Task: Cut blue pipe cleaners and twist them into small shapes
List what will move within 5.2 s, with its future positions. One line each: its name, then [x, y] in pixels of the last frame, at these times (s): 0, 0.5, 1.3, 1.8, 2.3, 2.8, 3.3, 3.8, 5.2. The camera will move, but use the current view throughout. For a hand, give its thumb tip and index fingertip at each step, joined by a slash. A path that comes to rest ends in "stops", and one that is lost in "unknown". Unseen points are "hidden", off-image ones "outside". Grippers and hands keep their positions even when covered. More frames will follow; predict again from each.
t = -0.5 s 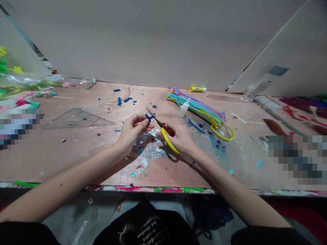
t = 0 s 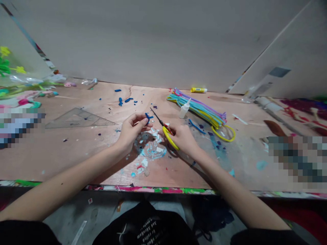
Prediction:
red and yellow handled scissors: [166, 130] [162, 139] [162, 142] [162, 142] [162, 142] [162, 138] [163, 132] [169, 127] [166, 131]
small dark blue pipe cleaner shape: [149, 118] [155, 127] [155, 128] [154, 129] [155, 130] [153, 123] [147, 117] [147, 116] [150, 121]
left hand: [148, 120]/[146, 119] [154, 127]/[151, 124] [153, 123]/[154, 125] [157, 130]/[155, 130] [154, 125]/[156, 127] [152, 123]/[148, 122] [147, 120]/[147, 115] [147, 117]/[148, 114] [150, 121]/[152, 120]
right hand: [160, 131]/[167, 138] [162, 135]/[167, 137] [159, 131]/[160, 135] [157, 132]/[159, 137] [158, 132]/[160, 137] [163, 139]/[168, 133] [167, 135]/[168, 133] [160, 131]/[166, 127] [156, 133]/[166, 135]

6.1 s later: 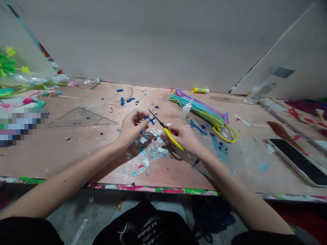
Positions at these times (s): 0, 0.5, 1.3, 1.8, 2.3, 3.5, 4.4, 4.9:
red and yellow handled scissors: [168, 131] [167, 132] [163, 139] [162, 141] stops
small dark blue pipe cleaner shape: [151, 120] [147, 117] [132, 126] [133, 126] [133, 126] [133, 126] hidden hidden
bundle of multicolored pipe cleaners: [199, 110] [199, 110] [199, 110] [199, 110] [196, 106] [189, 99] [193, 88] hidden
light blue pipe cleaner: hidden hidden hidden hidden hidden hidden [180, 88] [134, 77]
left hand: [150, 121]/[148, 118] [147, 118]/[144, 115] [134, 121]/[132, 122] [130, 110]/[131, 112] [135, 111]/[136, 113] [137, 105]/[138, 101] [155, 87]/[156, 92] [112, 59]/[114, 63]
right hand: [159, 132]/[171, 139] [163, 133]/[172, 138] [165, 141]/[169, 138] [165, 141]/[167, 139] [203, 106]/[201, 111] [212, 112]/[209, 94] [215, 102]/[219, 88] unknown

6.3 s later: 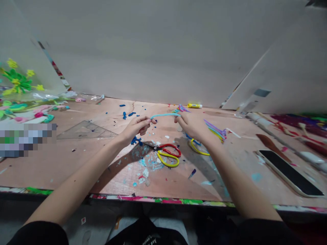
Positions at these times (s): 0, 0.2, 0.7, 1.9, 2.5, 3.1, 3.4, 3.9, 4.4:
light blue pipe cleaner: [165, 115] [169, 112] [165, 102] [170, 106] [173, 121] [177, 120] [178, 119] [178, 120] [171, 117]
left hand: [153, 120]/[155, 125] [157, 127]/[158, 132] [161, 130]/[162, 135] [153, 129]/[151, 128] [154, 129]/[151, 128] [160, 134]/[158, 131] [159, 135]/[160, 130] [158, 132]/[155, 130] [152, 126]/[150, 125]
right hand: [178, 117]/[176, 123] [178, 111]/[175, 118] [164, 102]/[161, 111] [167, 96]/[162, 112] [168, 123]/[162, 124] [159, 132]/[160, 132] [162, 133]/[161, 134] [161, 131]/[161, 133] [178, 116]/[180, 117]

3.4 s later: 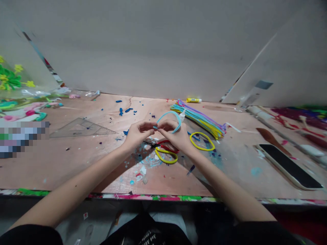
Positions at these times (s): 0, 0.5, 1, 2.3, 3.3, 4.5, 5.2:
red and yellow handled scissors: [162, 150] [162, 150] [162, 150] [161, 149] [178, 120] [185, 118] [202, 117]
light blue pipe cleaner: [175, 114] [176, 115] [168, 112] [159, 98] [150, 94] [162, 107] [158, 98]
left hand: [156, 132]/[157, 126] [155, 128]/[152, 127] [149, 123]/[147, 121] [137, 112]/[136, 111] [125, 106]/[127, 102] [141, 117]/[145, 115] [136, 111]/[138, 109]
right hand: [159, 129]/[158, 130] [158, 127]/[158, 129] [176, 111]/[178, 112] [169, 153]/[173, 151] [193, 105]/[166, 120] [186, 111]/[185, 117] [208, 102]/[199, 113]

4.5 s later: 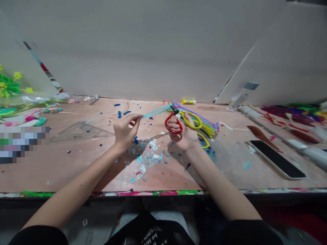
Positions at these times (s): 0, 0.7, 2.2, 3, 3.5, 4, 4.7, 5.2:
red and yellow handled scissors: [179, 118] [195, 117] [159, 147] stops
light blue pipe cleaner: [158, 109] [154, 101] [157, 133] [161, 129] [168, 119] [158, 128] [157, 133] [157, 132]
short light blue pipe cleaner piece: hidden [153, 111] [159, 131] [159, 131] [159, 131] [159, 131] [153, 129] [152, 127]
left hand: [140, 118]/[143, 117] [134, 114]/[137, 112] [145, 130]/[146, 132] [148, 129]/[149, 131] [150, 127]/[153, 129] [149, 129]/[150, 126] [153, 134]/[153, 136] [155, 135]/[152, 141]
right hand: [181, 112]/[179, 117] [199, 103]/[191, 113] [168, 134]/[169, 136] [174, 128]/[173, 131] [165, 125]/[164, 129] [167, 130]/[168, 132] [163, 132]/[164, 135] [163, 132]/[158, 130]

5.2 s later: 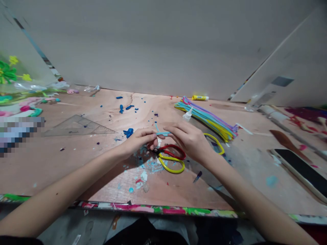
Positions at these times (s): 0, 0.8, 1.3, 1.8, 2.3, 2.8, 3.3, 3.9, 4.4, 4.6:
short light blue pipe cleaner piece: [158, 131] [157, 131] [155, 129] [155, 143] [155, 140] [158, 129] [156, 130] stops
left hand: [159, 137]/[156, 145] [163, 136]/[157, 144] [162, 129]/[159, 138] [163, 133]/[163, 136] [160, 135]/[163, 136] [163, 140]/[164, 140] [162, 138]/[161, 136] [164, 142]/[159, 135] [163, 142]/[158, 139] [163, 142]/[159, 138]
right hand: [170, 133]/[164, 131] [173, 131]/[168, 133] [166, 136]/[165, 140] [159, 138]/[162, 146] [156, 138]/[158, 149] [157, 141]/[156, 147] [157, 144]/[158, 152] [160, 136]/[159, 134] [160, 135]/[161, 138] [160, 134]/[163, 138]

